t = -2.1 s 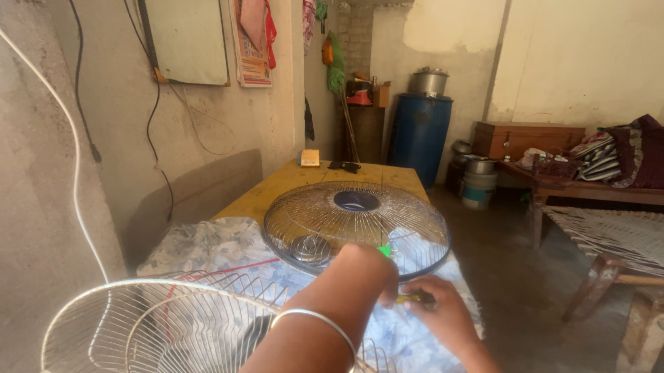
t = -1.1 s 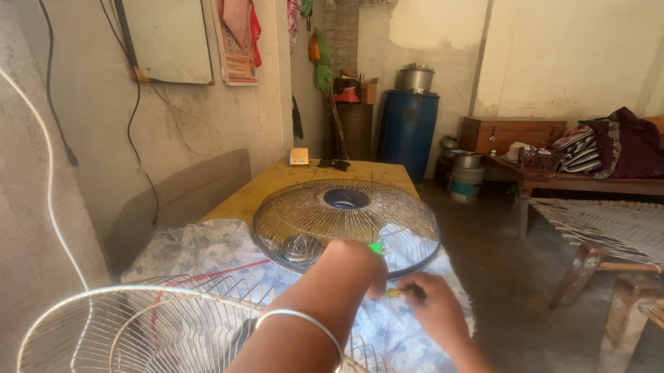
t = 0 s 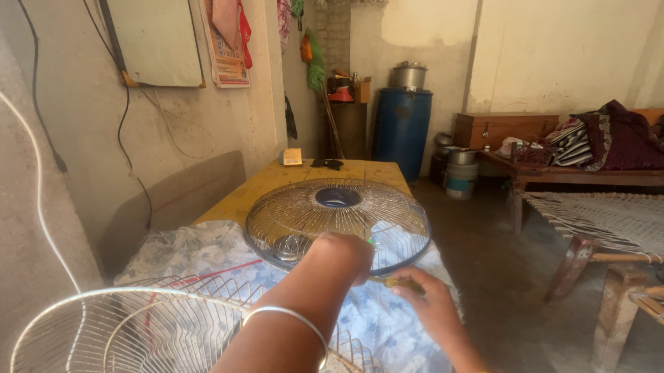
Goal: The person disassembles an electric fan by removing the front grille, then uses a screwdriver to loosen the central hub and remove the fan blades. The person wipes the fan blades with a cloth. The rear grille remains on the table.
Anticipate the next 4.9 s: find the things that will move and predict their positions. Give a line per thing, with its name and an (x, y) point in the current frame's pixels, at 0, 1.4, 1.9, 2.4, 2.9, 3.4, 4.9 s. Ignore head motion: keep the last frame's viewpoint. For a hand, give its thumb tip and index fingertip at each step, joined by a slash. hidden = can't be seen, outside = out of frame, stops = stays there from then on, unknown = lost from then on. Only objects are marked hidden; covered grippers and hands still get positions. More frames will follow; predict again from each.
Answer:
yellow and black screwdriver: (394, 282) (391, 286) (394, 281) (394, 285) (397, 286) (393, 282) (408, 348)
pedestal fan with white wire grille: (185, 361) (185, 361) (185, 361) (185, 361) (185, 361) (185, 361) outside
left hand: (348, 278)/(350, 276) (355, 276)/(354, 271) (357, 270)/(357, 266) (361, 269)/(358, 264) (364, 269)/(363, 265) (359, 274)/(351, 268) (286, 283)/(300, 274)
right hand: (394, 292)/(393, 281) (391, 293)/(388, 291) (395, 287)/(388, 287) (394, 294)/(392, 290) (392, 297)/(396, 288) (393, 295)/(397, 282) (288, 328)/(302, 270)

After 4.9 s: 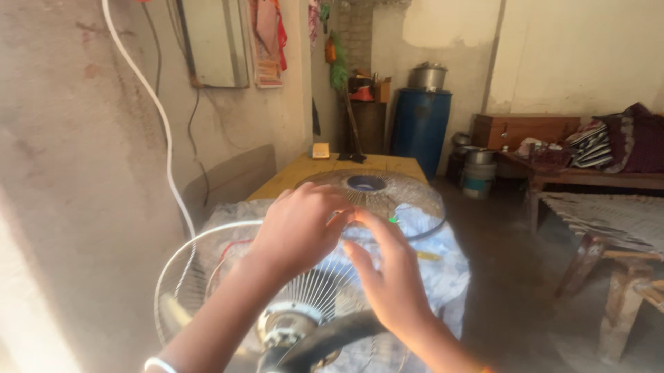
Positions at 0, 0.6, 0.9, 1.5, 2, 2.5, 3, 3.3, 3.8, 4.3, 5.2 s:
black three-blade fan propeller: (280, 358) (280, 358) (280, 358) (280, 358) (280, 358) (280, 358) (280, 358) outside outside outside outside
pedestal fan with white wire grille: (293, 316) (294, 321) (300, 323) (312, 333) (321, 337) (323, 338) stops
left hand: (344, 218)/(351, 215) (320, 245)/(322, 220) (262, 225)/(257, 215) (254, 229)/(252, 229) (284, 239)/(274, 225) (284, 271)/(262, 221) (293, 319)/(301, 318) (306, 335)/(307, 326) (286, 352)/(293, 346) (274, 359)/(280, 352) (260, 339)/(203, 311)
right hand: (346, 245)/(354, 211) (329, 270)/(336, 227) (348, 254)/(340, 226) (377, 247)/(349, 226) (402, 252)/(383, 232) (374, 278)/(378, 231) (332, 245)/(325, 214) (327, 240)/(322, 216) (315, 244)/(316, 219) (315, 241)/(317, 218) (316, 249)/(316, 216)

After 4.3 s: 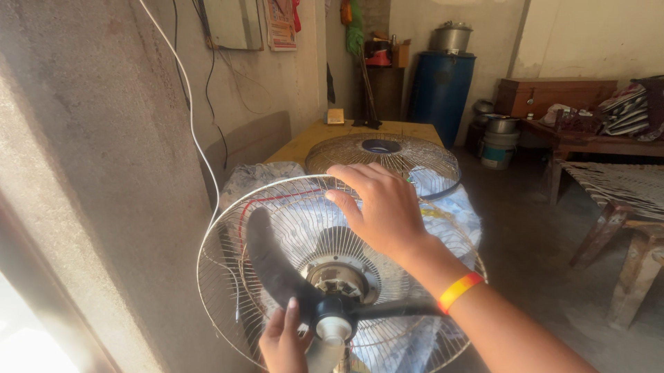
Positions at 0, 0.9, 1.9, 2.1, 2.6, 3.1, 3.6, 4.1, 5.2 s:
black three-blade fan propeller: (334, 315) (337, 322) (347, 344) (345, 348) (343, 341) (343, 324) (344, 324) (348, 331) (385, 346)
left hand: (290, 303)/(296, 298) (279, 281)/(230, 253) (305, 303)/(310, 278) (322, 306)/(329, 295) (341, 307)/(339, 295) (327, 299)/(322, 294) (326, 301)/(319, 298) (327, 304)/(323, 296) (350, 296)/(359, 286)
right hand: (330, 192)/(332, 172) (331, 199)/(331, 169) (348, 314)/(338, 296) (346, 313)/(341, 289) (357, 294)/(344, 273) (372, 290)/(374, 259) (380, 306)/(372, 292) (373, 310)/(371, 311) (395, 290)/(396, 290)

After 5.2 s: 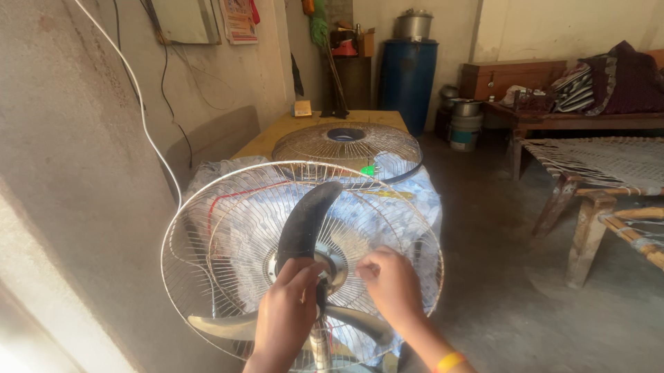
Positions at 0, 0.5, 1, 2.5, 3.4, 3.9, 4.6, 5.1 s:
black three-blade fan propeller: (305, 300) (303, 302) (300, 303) (304, 308) (295, 302) (291, 302) (297, 299) (298, 301)
left hand: (313, 278)/(321, 268) (331, 279)/(331, 262) (320, 274)/(321, 274) (353, 280)/(351, 274) (343, 275)/(345, 279) (356, 286)/(354, 280) (349, 272)/(351, 266) (352, 272)/(353, 269)
right hand: (359, 270)/(360, 270) (334, 268)/(336, 264) (341, 260)/(340, 261) (359, 273)/(352, 272) (374, 289)/(371, 289) (358, 284)/(355, 282) (363, 272)/(357, 278) (360, 270)/(358, 279)

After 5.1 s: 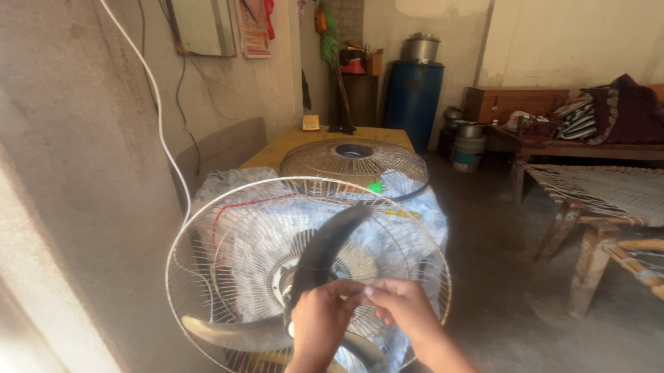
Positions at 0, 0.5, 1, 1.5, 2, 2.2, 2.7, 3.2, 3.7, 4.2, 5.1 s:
left hand: (361, 292)/(361, 289) (354, 289)/(357, 294) (363, 293)/(365, 293) (361, 298)/(360, 298) (363, 303)/(359, 300) (358, 311)/(358, 309) (362, 347)/(366, 344) (361, 349)/(363, 338) (351, 318)/(354, 316) (286, 284)/(290, 277) (305, 302)/(297, 298)
right hand: (368, 290)/(365, 300) (364, 300)/(358, 283) (373, 289)/(371, 295) (369, 293)/(366, 306) (371, 296)/(369, 311) (372, 305)/(371, 316) (379, 298)/(376, 306) (378, 316)/(377, 292) (375, 283)/(371, 277) (348, 309)/(344, 302) (334, 333)/(335, 318)

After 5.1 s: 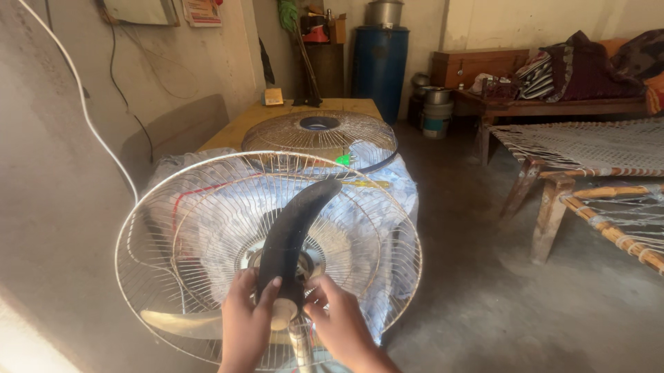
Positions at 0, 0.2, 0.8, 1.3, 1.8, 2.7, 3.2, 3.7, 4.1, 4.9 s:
left hand: (276, 280)/(268, 277) (274, 279)/(268, 274) (248, 288)/(257, 275) (277, 284)/(271, 274) (263, 282)/(267, 279) (265, 278)/(272, 274) (268, 277)/(273, 277) (273, 277)/(273, 270) (286, 281)/(279, 273) (300, 283)/(286, 275)
right hand: (308, 306)/(308, 292) (309, 304)/(311, 301) (304, 292)/(311, 296) (311, 312)/(309, 317) (308, 308)/(313, 313) (335, 270)/(341, 278) (313, 290)/(319, 271) (290, 282)/(288, 274) (297, 283)/(291, 278) (304, 294)/(293, 287)

